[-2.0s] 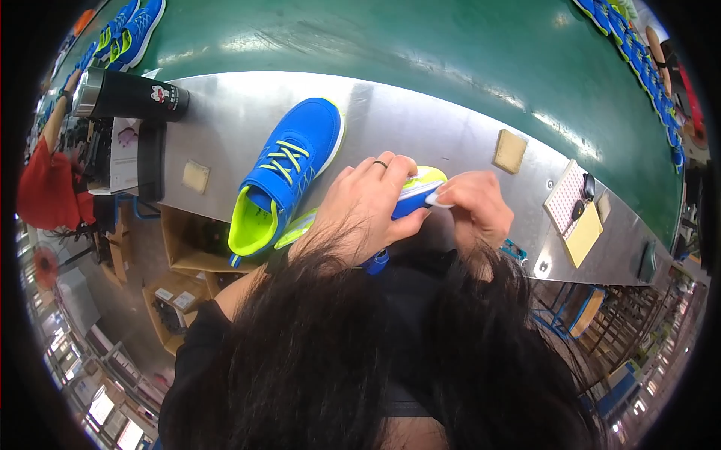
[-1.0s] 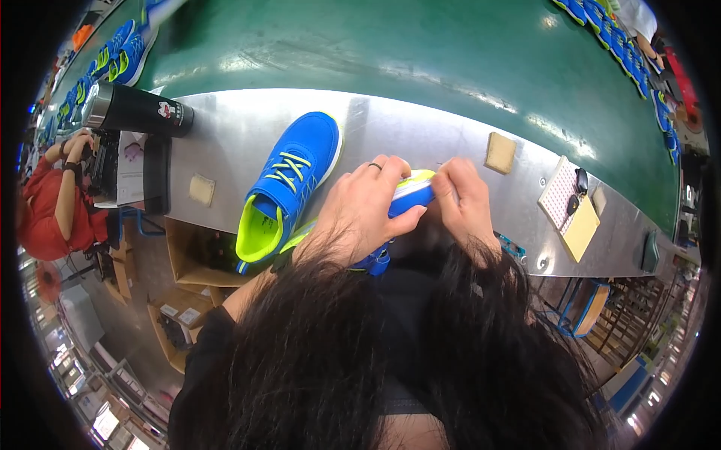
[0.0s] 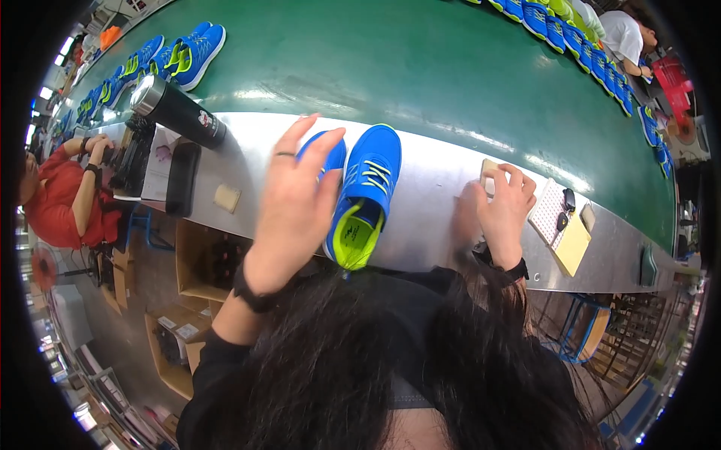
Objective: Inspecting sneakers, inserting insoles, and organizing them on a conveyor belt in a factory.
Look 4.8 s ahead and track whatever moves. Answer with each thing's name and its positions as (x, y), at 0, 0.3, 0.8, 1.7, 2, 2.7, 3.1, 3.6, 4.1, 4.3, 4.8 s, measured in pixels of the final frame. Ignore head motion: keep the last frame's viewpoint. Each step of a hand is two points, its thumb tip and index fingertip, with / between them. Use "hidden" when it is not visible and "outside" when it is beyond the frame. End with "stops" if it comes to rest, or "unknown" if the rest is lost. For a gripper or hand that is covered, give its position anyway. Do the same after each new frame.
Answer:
blue sneaker with lime lining: (323, 163) (323, 163) (320, 185) (290, 177) (295, 181) (310, 160) (306, 147) (274, 19) outside (250, 10) (240, 37)
blue sneaker with lime lining: (366, 193) (366, 193) (373, 165) (376, 158) (374, 164) (362, 160) (355, 117) (320, 5) (261, 14) (283, 1) (269, 32)
left hand: (331, 177)/(328, 135) (277, 213)/(268, 190) (319, 227)/(309, 200) (282, 225)/(263, 186) (295, 222)/(270, 189) (276, 212)/(276, 182) (289, 182)/(289, 178) (301, 183)/(299, 188) (309, 186)/(305, 191) (311, 187)/(307, 192) (334, 150)/(334, 157)
right hand: (478, 184)/(493, 167) (463, 148)/(457, 146) (392, 200)/(403, 173) (412, 201)/(415, 160) (407, 199)/(411, 155) (402, 190)/(400, 164) (336, 196)/(333, 166) (272, 44)/(288, 25) (234, 10)/(249, 2) (243, 36)/(258, 17) (306, 53)/(305, 31)

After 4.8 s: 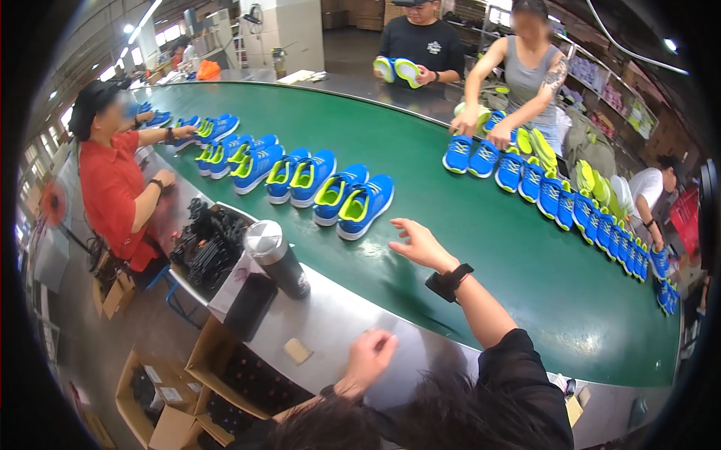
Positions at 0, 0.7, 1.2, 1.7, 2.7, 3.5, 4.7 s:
blue sneaker with lime lining: (484, 157) (484, 157) (484, 157) (482, 155) (473, 353) (446, 382) (448, 390)
blue sneaker with lime lining: (457, 154) (457, 154) (457, 154) (447, 147) (538, 398) (496, 386) (500, 386)
left hand: (396, 341)/(393, 344) (468, 310)/(465, 311) (473, 323)/(467, 320) (476, 322)/(470, 321) (413, 360)/(410, 341) (430, 408)/(434, 387) (428, 415)/(422, 387)
right hand: (391, 244)/(394, 219) (456, 173)/(473, 166) (437, 158)/(457, 162) (460, 163)/(476, 159) (533, 320)/(511, 305) (494, 404)/(488, 382) (509, 401)/(522, 372)

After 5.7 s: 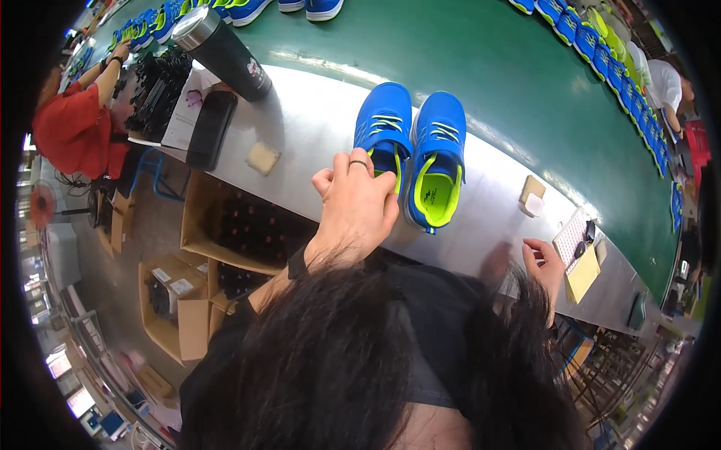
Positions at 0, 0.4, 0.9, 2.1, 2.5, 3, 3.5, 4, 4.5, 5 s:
blue sneaker with lime lining: (383, 133) (379, 151) (379, 142) (374, 134) (371, 133) (366, 137) (418, 164) (407, 169) stops
thin white string: hidden hidden hidden hidden hidden hidden hidden hidden (561, 330) (572, 364)
left hand: (390, 194)/(386, 190) (276, 160)/(268, 158) (389, 201)/(391, 178) (383, 195)/(404, 162) (386, 190)/(409, 161) (379, 186)/(398, 145) (450, 224)/(481, 212) (455, 240)/(491, 228) (494, 280)/(517, 282) (525, 321)/(536, 324)
right hand: (527, 247)/(527, 241) (521, 257)/(527, 258) (549, 268)/(555, 266) (511, 228)/(516, 203) (568, 310)/(557, 307) (506, 256)/(517, 255) (521, 256)/(524, 256) (439, 295)/(438, 295) (561, 337)/(543, 340) (567, 367)/(568, 340)

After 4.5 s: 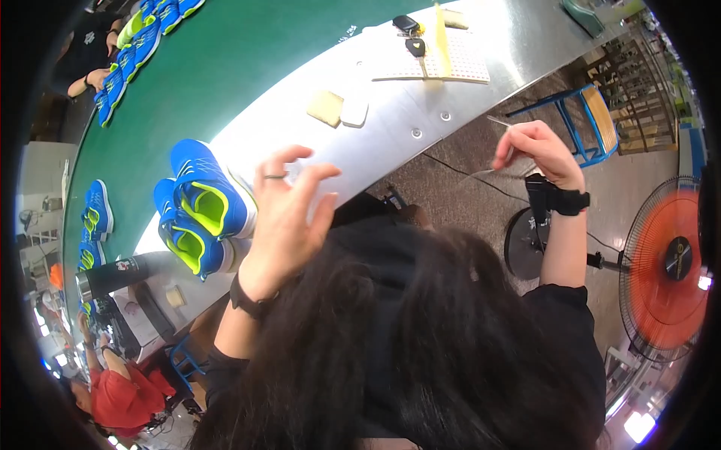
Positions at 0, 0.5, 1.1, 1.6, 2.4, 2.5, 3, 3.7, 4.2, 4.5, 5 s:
thin white string: (499, 124) (528, 143) (512, 105) (471, 120) (609, 149) (605, 154) (498, 165) (477, 113) (491, 160) (467, 169) hidden
left hand: (320, 199)/(330, 175) (408, 181)/(427, 168) (457, 131)/(459, 143) (506, 10)/(511, 28) (562, 135)/(559, 154) (557, 138)/(555, 155) (437, 182)/(438, 190) (449, 175)/(437, 117) (435, 182)/(433, 187) (462, 143)/(464, 157) (503, 158)/(499, 163)
right hand: (507, 129)/(499, 155) (521, 156)/(484, 131) (551, 115)/(508, 68) (469, 184)/(468, 176) (445, 172)/(442, 178) (447, 173)/(444, 178) (534, 144)/(537, 135) (568, 40)/outside (536, 121)/(536, 120) (471, 163)/(461, 167) (450, 172)/(440, 173)

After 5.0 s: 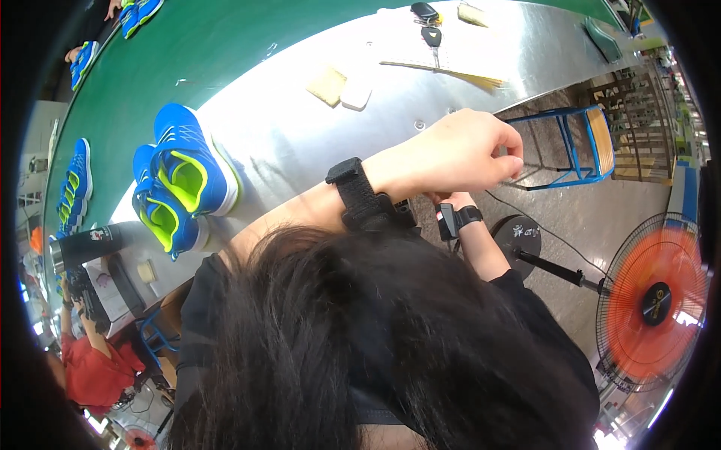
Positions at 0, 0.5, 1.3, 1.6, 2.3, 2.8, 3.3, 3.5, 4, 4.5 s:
left hand: (514, 168)/(506, 171) (499, 146)/(493, 152) (450, 146)/(448, 152) (448, 151)/(447, 152) (442, 191)/(438, 189) (443, 178)/(442, 181) (430, 167)/(433, 169) (425, 165)/(430, 166) (423, 160)/(428, 159) (477, 215)/(483, 210)
right hand: (445, 169)/(434, 169) (424, 177)/(417, 177) (406, 195)/(406, 202) (402, 195)/(404, 201) (380, 182)/(383, 186) (405, 171)/(406, 176) (403, 195)/(401, 193) (401, 198)/(397, 194) (404, 209)/(395, 202) (419, 179)/(409, 179)

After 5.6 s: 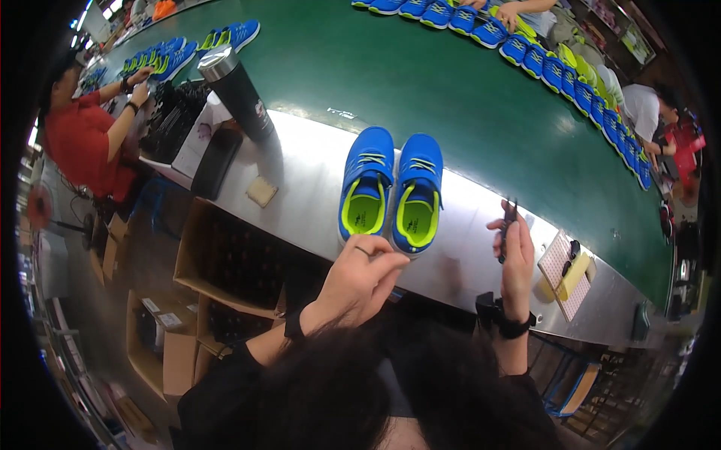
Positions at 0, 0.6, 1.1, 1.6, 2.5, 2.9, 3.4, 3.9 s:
blue sneaker with lime lining: (366, 186) (366, 186) (349, 113) (317, 80) (278, 44) stops
blue sneaker with lime lining: (418, 193) (418, 193) (390, 132) (309, 69) (308, 55) stops
teal thread snips: (507, 231) (486, 226) (518, 247) (518, 247) (518, 247) (518, 247) (518, 247) hidden
left hand: (395, 273)/(407, 264) (396, 269)/(393, 225) (375, 161)/(357, 118) (318, 54)/(313, 46) (375, 134)/(369, 142) (336, 107)/(336, 104) (437, 97)/(441, 102) (471, 147)/(470, 147)
right hand: (513, 224)/(504, 207) (484, 236)/(493, 213) (459, 242)/(467, 217) (380, 239)/(366, 246) (411, 156)/(402, 156) (472, 155)/(463, 154) (478, 18)/(471, 19) (406, 20)/(401, 17)

